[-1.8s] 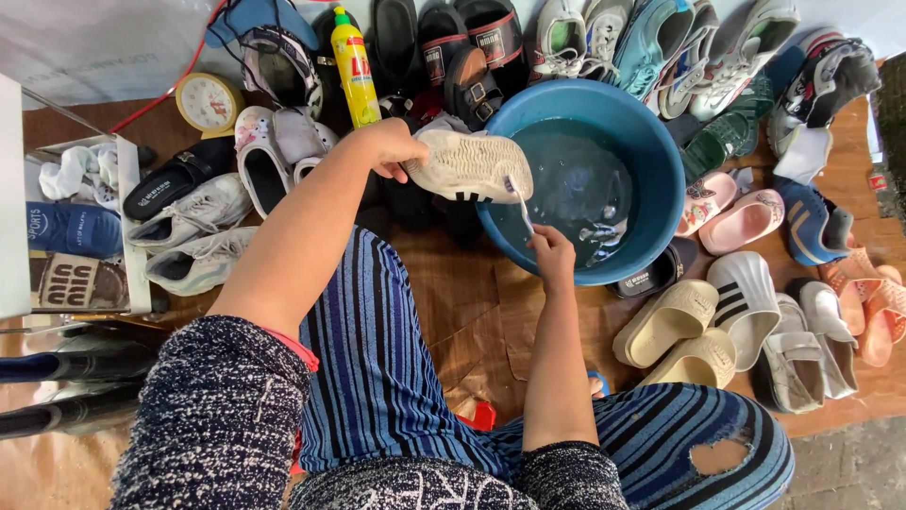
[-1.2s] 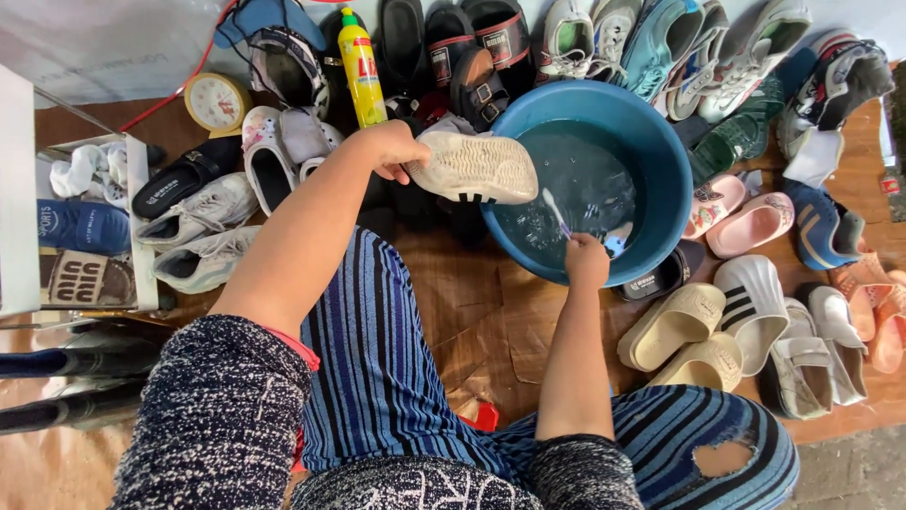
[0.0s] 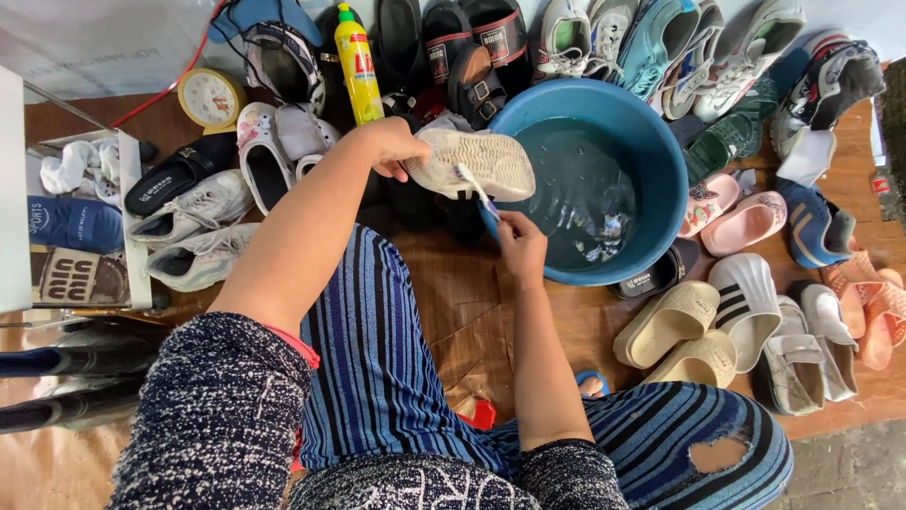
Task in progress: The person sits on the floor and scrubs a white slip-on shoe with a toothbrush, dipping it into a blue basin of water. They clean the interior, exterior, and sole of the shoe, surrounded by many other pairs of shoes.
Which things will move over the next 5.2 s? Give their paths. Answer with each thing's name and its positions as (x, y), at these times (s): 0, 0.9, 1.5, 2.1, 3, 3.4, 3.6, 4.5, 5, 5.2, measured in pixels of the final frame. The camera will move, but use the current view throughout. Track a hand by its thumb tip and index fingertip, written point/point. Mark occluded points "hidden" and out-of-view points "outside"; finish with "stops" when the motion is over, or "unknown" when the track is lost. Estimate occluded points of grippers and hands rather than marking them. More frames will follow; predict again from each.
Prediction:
white and purple toothbrush: (483, 197) (526, 199) (543, 204) (546, 204) (499, 179) (580, 227) (562, 212) (516, 181) (534, 193) (548, 227)
right hand: (507, 227)/(502, 217) (536, 229)/(533, 220) (548, 230)/(546, 224) (549, 230)/(548, 224) (510, 214)/(510, 207) (576, 244)/(575, 245) (573, 236)/(570, 232) (526, 217)/(526, 210) (542, 226)/(538, 220) (564, 243)/(564, 244)

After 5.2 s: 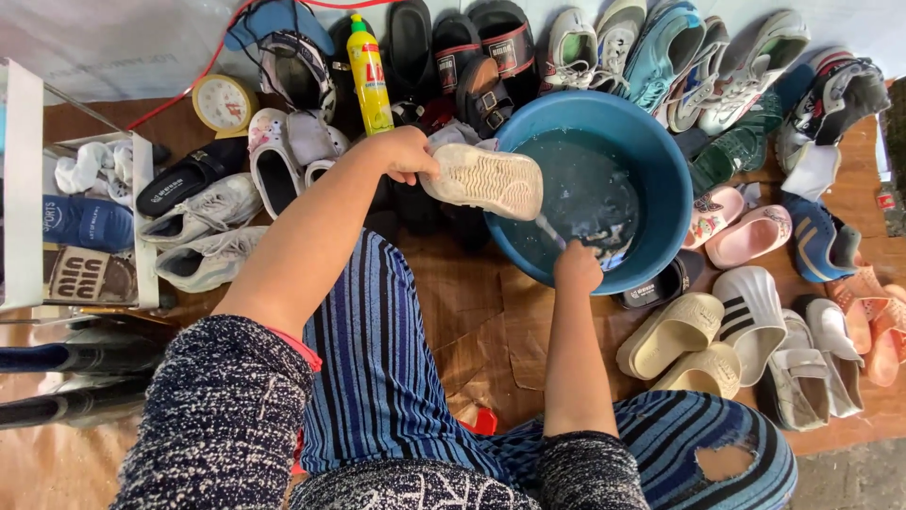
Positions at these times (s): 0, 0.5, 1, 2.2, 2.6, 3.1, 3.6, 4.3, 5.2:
white and purple toothbrush: (553, 235) (512, 182) (499, 203) (532, 205) (552, 243) (492, 197) (537, 224) (517, 212) (553, 203)
left hand: (434, 177)/(420, 149) (449, 171)/(431, 148) (451, 172)/(433, 150) (452, 161)/(431, 150) (448, 166)/(429, 152) (459, 170)/(436, 151) (469, 178)/(446, 147) (449, 180)/(428, 156) (448, 191)/(440, 163)
right hand: (569, 251)/(569, 253) (528, 222)/(525, 213) (505, 220)/(503, 213) (546, 229)/(544, 227) (577, 253)/(580, 255) (503, 222)/(502, 214) (538, 248)/(537, 245) (524, 233)/(521, 230) (563, 236)/(560, 230)

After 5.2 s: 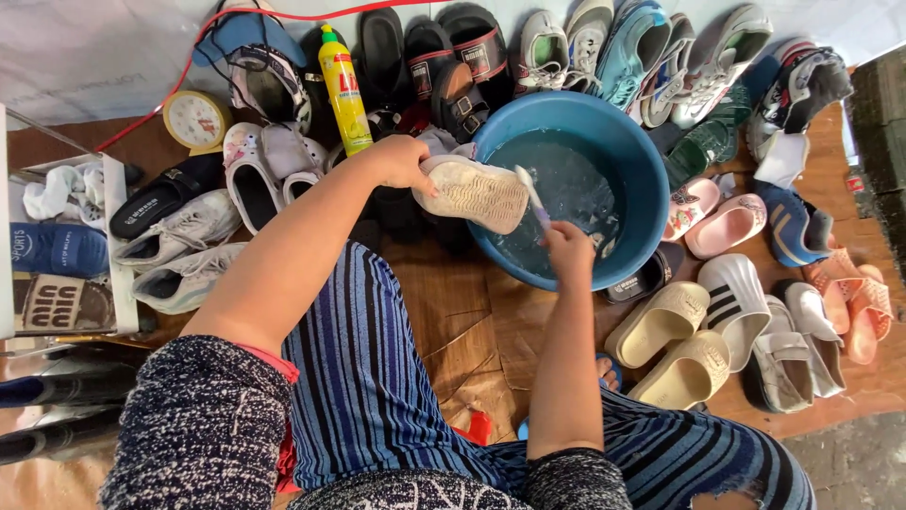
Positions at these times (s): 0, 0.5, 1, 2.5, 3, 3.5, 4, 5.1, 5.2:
white slip-on shoe with black stripes: (473, 193) (477, 200) (474, 195) (461, 178) stops
white and purple toothbrush: (538, 203) (545, 215) (541, 226) (474, 195) (473, 203) (507, 204) (509, 198) (504, 190) (465, 183)
left hand: (434, 196)/(424, 170) (439, 203)/(430, 173) (428, 199)/(416, 172) (420, 169)/(397, 162) (421, 157)/(397, 157) (420, 148)/(397, 152) (409, 136)/(391, 145) (400, 128)/(383, 138) (400, 128)/(383, 138)
right hand: (549, 235)/(546, 229) (554, 240)/(549, 236) (545, 249)/(540, 248) (490, 230)/(484, 225) (493, 233)/(486, 230) (515, 231)/(511, 229) (510, 231)/(506, 225) (510, 222)/(507, 221) (477, 217)/(472, 219)

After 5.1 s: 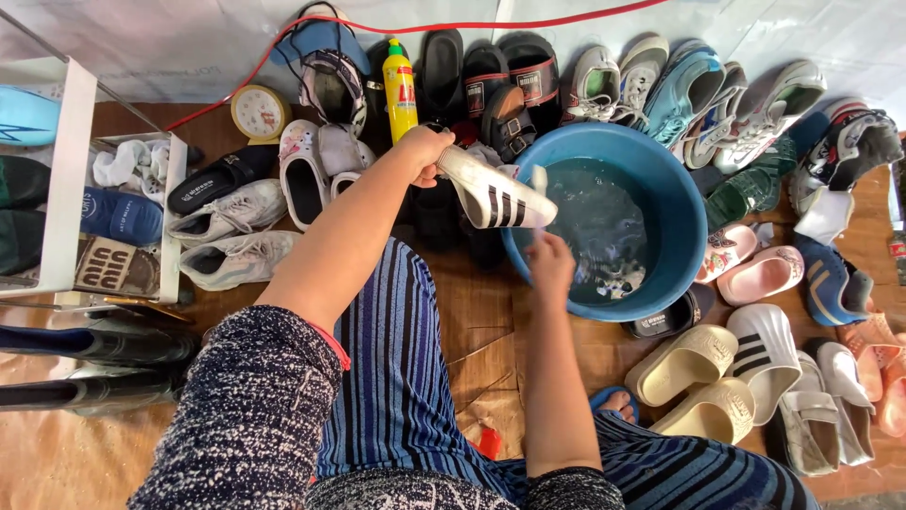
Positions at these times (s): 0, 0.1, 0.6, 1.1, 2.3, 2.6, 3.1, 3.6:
white and purple toothbrush: (539, 207) (504, 195) (557, 209) (571, 246) (495, 201) (561, 239) (572, 237) (553, 230)
right hand: (541, 239)/(538, 237) (511, 229)/(505, 231) (549, 241)/(545, 242) (576, 270)/(575, 272) (505, 235)/(497, 233) (556, 258)/(552, 258) (567, 262)/(561, 260) (551, 256)/(543, 255)

